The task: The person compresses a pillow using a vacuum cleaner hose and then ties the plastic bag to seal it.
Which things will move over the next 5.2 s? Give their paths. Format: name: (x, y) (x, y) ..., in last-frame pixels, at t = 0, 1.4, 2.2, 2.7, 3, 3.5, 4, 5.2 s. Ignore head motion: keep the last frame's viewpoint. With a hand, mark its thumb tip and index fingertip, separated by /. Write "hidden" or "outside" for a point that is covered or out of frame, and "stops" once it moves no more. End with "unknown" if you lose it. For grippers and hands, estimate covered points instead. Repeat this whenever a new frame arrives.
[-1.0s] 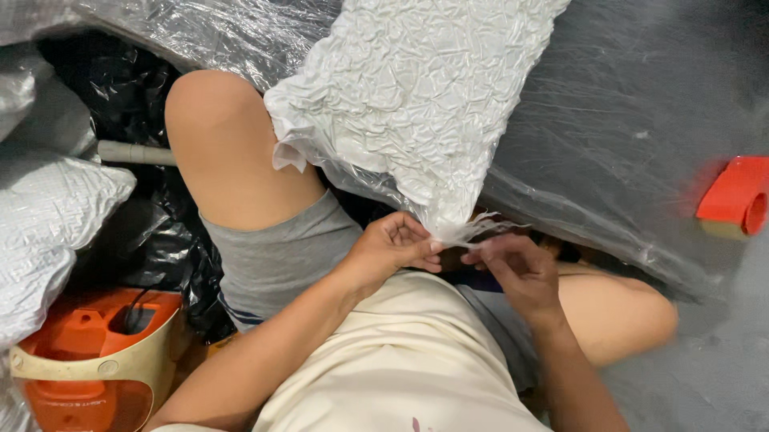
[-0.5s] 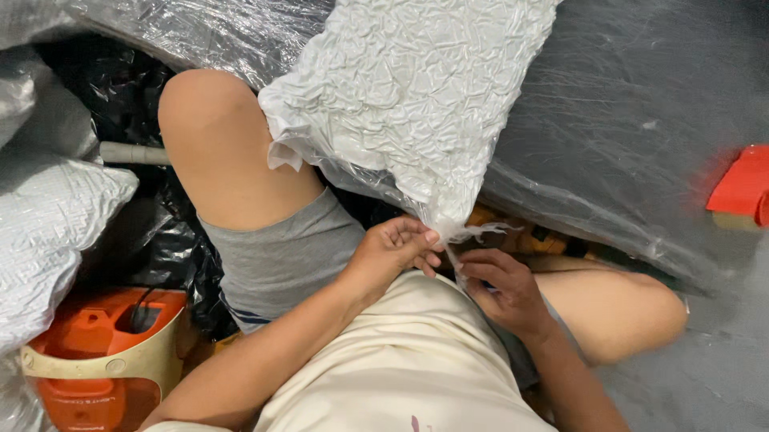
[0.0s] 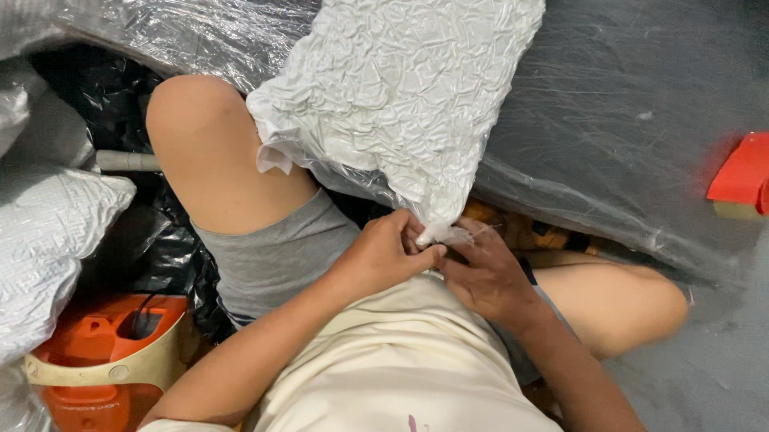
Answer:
left hand: (440, 251)/(420, 234) (437, 223)/(438, 225) (435, 226)/(432, 225) (431, 230)/(429, 231) (427, 231)/(428, 228) (417, 246)/(412, 242) (431, 251)/(412, 209) (429, 243)/(425, 235)
right hand: (439, 270)/(429, 262) (434, 260)/(427, 245) (450, 241)/(450, 233) (437, 239)/(443, 235) (435, 238)/(446, 234) (431, 236)/(444, 237) (433, 239)/(450, 244) (431, 242)/(445, 238)

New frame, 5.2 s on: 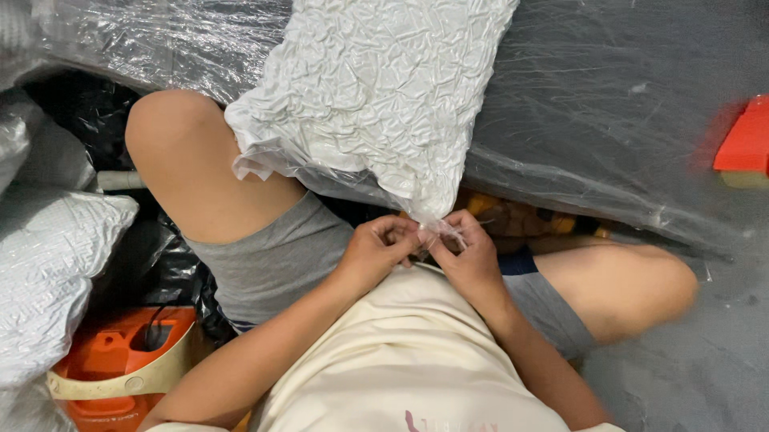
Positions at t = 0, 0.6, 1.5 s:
white pillow in clear plastic bag: (379, 84) (379, 82) (390, 39)

